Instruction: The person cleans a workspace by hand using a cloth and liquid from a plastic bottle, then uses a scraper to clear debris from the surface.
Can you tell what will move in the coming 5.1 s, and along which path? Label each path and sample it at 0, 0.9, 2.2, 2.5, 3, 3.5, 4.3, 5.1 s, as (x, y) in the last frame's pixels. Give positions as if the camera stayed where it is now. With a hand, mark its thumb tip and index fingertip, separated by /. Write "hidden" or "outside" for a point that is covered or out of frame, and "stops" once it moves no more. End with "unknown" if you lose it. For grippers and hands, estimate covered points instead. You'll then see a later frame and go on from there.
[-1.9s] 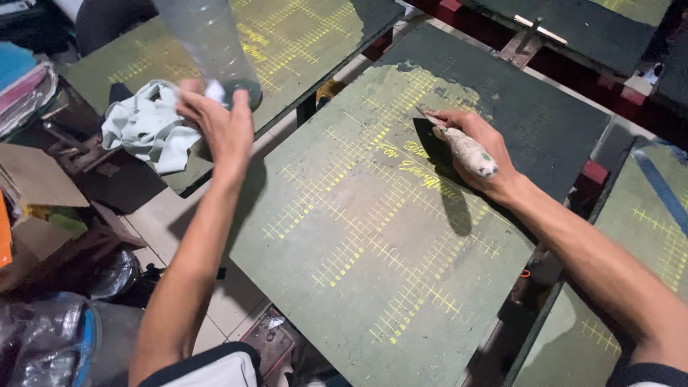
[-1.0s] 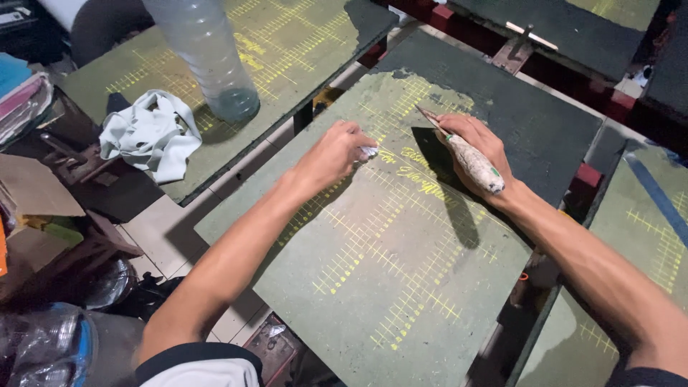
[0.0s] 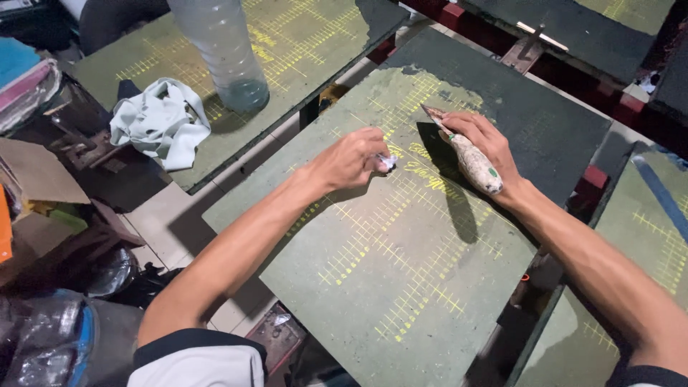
small white cloth wad: (386, 161) (383, 155) (377, 141) (381, 149) (381, 152) (385, 157) (395, 158) (393, 138)
scraper with paint-crusted handle: (466, 155) (464, 157) (483, 158) (475, 178) (487, 204) (475, 205) stops
left hand: (383, 159)/(383, 162) (385, 159)/(381, 154) (374, 144)/(383, 138) (380, 154)/(397, 141) (379, 148)/(376, 157) (373, 160)/(378, 157) (382, 170)/(387, 165) (382, 153)/(385, 147)
right hand: (453, 143)/(444, 125) (449, 143)/(440, 126) (462, 144)/(456, 119) (448, 170)/(427, 145) (436, 187)/(422, 168) (442, 190)/(420, 169) (430, 186)/(419, 172) (432, 180)/(420, 170)

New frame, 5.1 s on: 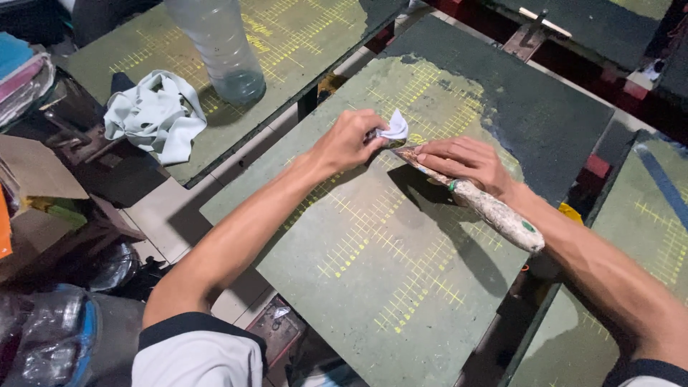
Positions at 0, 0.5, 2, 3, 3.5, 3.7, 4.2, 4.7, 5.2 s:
small white cloth wad: (393, 128) (390, 125) (378, 102) stops
scraper with paint-crusted handle: (477, 200) (533, 120) (472, 125) (478, 121) (480, 115) (477, 122) (477, 119) (484, 108) (483, 113)
left hand: (382, 143)/(385, 137) (385, 137)/(390, 127) (434, 93)/(438, 79) stops
right hand: (432, 171)/(420, 160) (490, 100)/(478, 91) (469, 107)/(458, 90) (460, 110)/(459, 91) (463, 101)/(456, 85) (462, 108)/(455, 89) (479, 104)/(459, 90) (464, 97)/(452, 86) (463, 98)/(454, 85)

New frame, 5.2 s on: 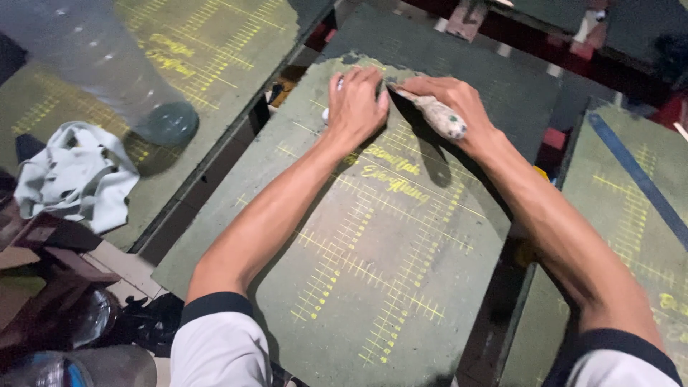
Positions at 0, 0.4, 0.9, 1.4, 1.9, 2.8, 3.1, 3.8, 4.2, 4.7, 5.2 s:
scraper with paint-crusted handle: (435, 113) (427, 108) (432, 114) (427, 110) (431, 111) (431, 106) stops

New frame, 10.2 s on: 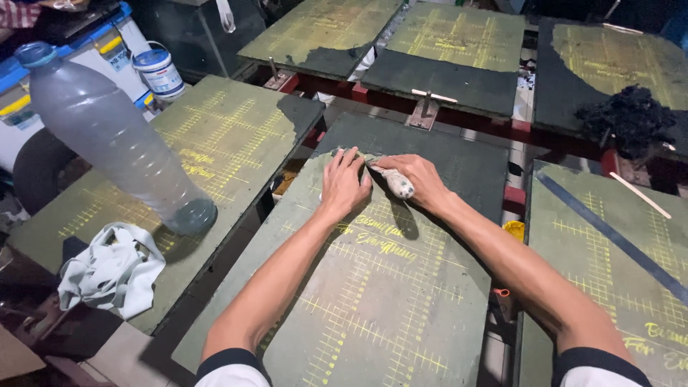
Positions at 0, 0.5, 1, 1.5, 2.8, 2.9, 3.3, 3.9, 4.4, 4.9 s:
scraper with paint-crusted handle: (393, 181) (398, 181) (397, 184) (411, 182) (393, 181) (393, 181) (391, 182) (404, 167) (417, 160) (484, 114)
left hand: (366, 179)/(362, 161) (368, 177)/(363, 160) (367, 177)/(364, 159) (368, 178)/(363, 158) (367, 178)/(361, 157) (367, 178)/(361, 157) (367, 178)/(363, 157) (364, 156)/(372, 148) (375, 146)/(383, 144) (398, 125)/(406, 123)
right hand: (385, 173)/(375, 169) (386, 175)/(379, 170) (387, 175)/(379, 169) (398, 176)/(387, 168) (391, 177)/(379, 172) (389, 176)/(377, 172) (387, 174)/(376, 169) (401, 167)/(388, 155) (412, 161)/(392, 151) (438, 113)/(440, 121)

